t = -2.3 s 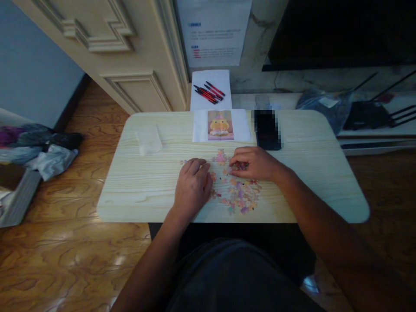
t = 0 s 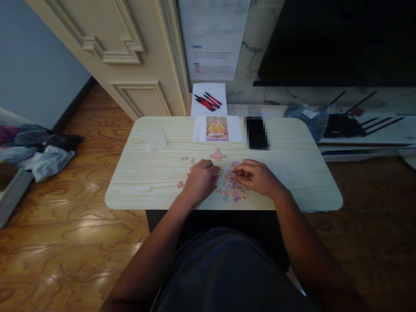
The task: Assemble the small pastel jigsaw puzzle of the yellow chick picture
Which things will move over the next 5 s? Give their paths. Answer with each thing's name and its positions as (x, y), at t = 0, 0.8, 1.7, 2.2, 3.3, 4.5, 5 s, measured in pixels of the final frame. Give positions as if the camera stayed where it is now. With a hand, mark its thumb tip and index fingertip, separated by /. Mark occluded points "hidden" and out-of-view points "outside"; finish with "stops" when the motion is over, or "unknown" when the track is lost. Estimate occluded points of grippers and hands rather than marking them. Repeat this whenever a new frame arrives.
pink and yellow puzzle piece: hidden (218, 174) (216, 167) (217, 174) (210, 162) stops
left hand: (215, 175)/(219, 175) (216, 177)/(216, 176) (213, 171)/(214, 168) (214, 177)/(217, 176) (207, 162)/(210, 165) (207, 161)/(209, 166) (209, 160)/(211, 163)
right hand: (236, 178)/(234, 175) (237, 177)/(234, 174) (218, 169)/(218, 166) (220, 173)/(222, 170) (224, 169)/(225, 170) (220, 161)/(213, 162) (220, 161)/(214, 162)

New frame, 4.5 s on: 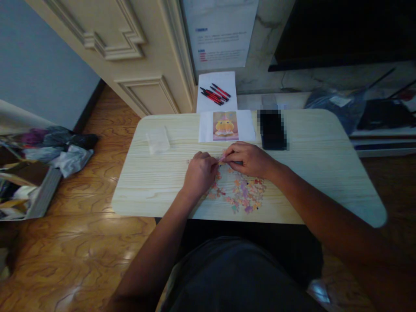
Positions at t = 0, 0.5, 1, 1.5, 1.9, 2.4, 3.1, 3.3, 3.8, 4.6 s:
left hand: (214, 164)/(217, 168) (216, 163)/(219, 166) (217, 171)/(223, 166) (213, 170)/(222, 166) (213, 169)/(221, 167) (220, 165)/(220, 169) (220, 163)/(220, 168) (220, 163)/(221, 167) (218, 161)/(221, 161) (204, 153)/(204, 153)
right hand: (228, 163)/(220, 164) (228, 164)/(221, 164) (228, 164)/(221, 166) (229, 164)/(221, 165) (229, 163)/(221, 164) (227, 162)/(222, 164) (228, 160)/(226, 155) (228, 160)/(226, 156) (231, 157)/(228, 153) (243, 165)/(242, 168)

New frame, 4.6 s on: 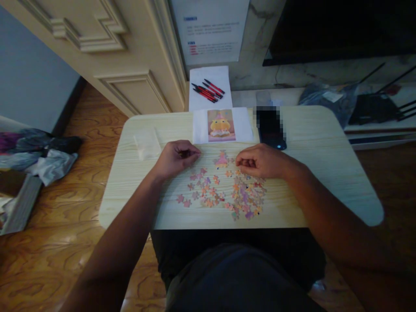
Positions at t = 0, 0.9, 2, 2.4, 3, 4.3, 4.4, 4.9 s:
pale pink puzzle piece: hidden hidden hidden hidden (233, 193) (230, 164) stops
left hand: (200, 157)/(200, 157) (199, 157)/(196, 156) (202, 169)/(200, 163) (202, 165)/(199, 161) (202, 164)/(200, 161) (201, 160)/(201, 160) stops
right hand: (242, 168)/(241, 171) (244, 191)/(242, 186) (243, 188)/(240, 186) (241, 189)/(242, 186) (240, 198)/(234, 193) (230, 167)/(233, 164) (230, 166)/(234, 165) (230, 168)/(230, 165)

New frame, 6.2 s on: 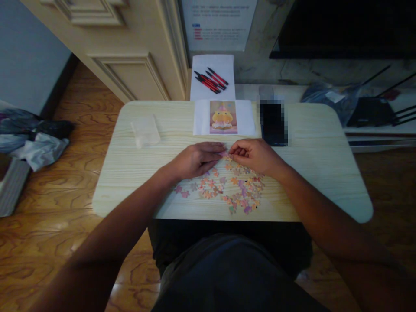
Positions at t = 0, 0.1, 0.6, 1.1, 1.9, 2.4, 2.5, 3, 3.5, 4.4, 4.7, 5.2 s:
left hand: (218, 163)/(228, 161) (218, 162)/(227, 163) (218, 163)/(227, 163) (218, 162)/(226, 164) (217, 162)/(226, 160) (217, 162)/(226, 153) (217, 163)/(226, 150) (215, 161)/(223, 149) (213, 159)/(221, 150) (206, 152)/(208, 154) stops
right hand: (230, 158)/(231, 158) (230, 157)/(231, 157) (229, 159)/(230, 158) (228, 160)/(230, 161) (230, 160)/(231, 155) (231, 161)/(231, 153) (231, 161)/(229, 151) (230, 161)/(223, 147) (233, 158)/(229, 151) (239, 171)/(231, 173) (253, 179)/(250, 179) (254, 182)/(256, 184)

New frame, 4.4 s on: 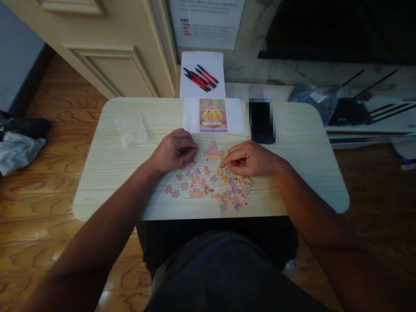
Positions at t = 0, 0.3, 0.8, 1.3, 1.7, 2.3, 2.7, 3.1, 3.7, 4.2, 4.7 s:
yellow puzzle piece with black eye: (237, 179) (237, 179) (239, 180) (218, 162) (217, 161) (215, 160) stops
left hand: (196, 151)/(198, 153) (196, 151)/(197, 154) (195, 151)/(198, 154) (199, 152)/(201, 155) (203, 156)/(206, 159) (216, 166)/(210, 163) (214, 163)/(209, 165) (211, 162)/(208, 165) (211, 160)/(208, 163) (212, 160)/(209, 163) (207, 159)/(214, 159)
right hand: (229, 169)/(221, 171) (243, 176)/(240, 176) (244, 179)/(246, 182) (219, 167)/(221, 164) (219, 167)/(221, 165) (216, 166)/(221, 163) (215, 167)/(214, 162) (222, 162)/(219, 159) (223, 162)/(218, 160) (223, 163)/(219, 162) (214, 166)/(217, 164)

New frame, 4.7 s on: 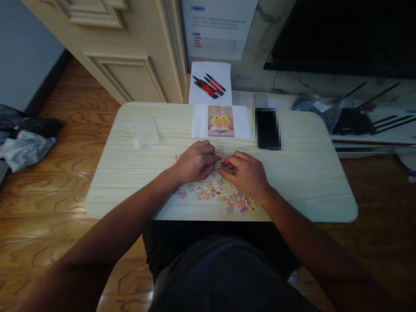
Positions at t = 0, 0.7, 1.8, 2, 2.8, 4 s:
left hand: (215, 162)/(220, 162) (214, 164)/(216, 166) (213, 164)/(218, 165) (213, 164)/(217, 166) (216, 165)/(225, 159) (218, 170)/(228, 167)
right hand: (221, 169)/(223, 168) (229, 169)/(225, 168) (232, 169)/(230, 167) (233, 169)/(230, 166) (233, 168)/(231, 167) (233, 166)/(233, 171)

